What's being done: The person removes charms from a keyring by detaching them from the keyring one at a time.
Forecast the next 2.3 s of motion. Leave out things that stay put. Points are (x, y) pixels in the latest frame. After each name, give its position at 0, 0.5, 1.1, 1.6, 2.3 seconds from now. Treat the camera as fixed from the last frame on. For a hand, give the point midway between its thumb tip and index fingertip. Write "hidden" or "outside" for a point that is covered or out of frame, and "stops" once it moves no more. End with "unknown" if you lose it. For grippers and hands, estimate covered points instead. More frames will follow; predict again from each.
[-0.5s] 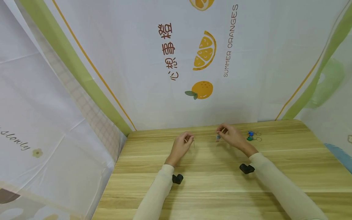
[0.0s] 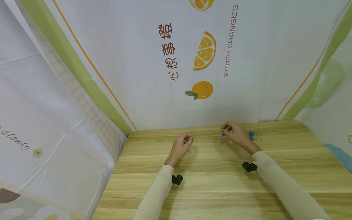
metal keyring with key: (193, 142) (192, 143) (191, 143) (190, 146) (188, 149)
light blue and white figurine charm: (222, 136) (225, 133) (229, 133) (233, 135) (235, 136)
left hand: (191, 139) (189, 139) (186, 138) (184, 141) (183, 146)
right hand: (219, 130) (224, 127) (228, 127) (233, 129) (238, 130)

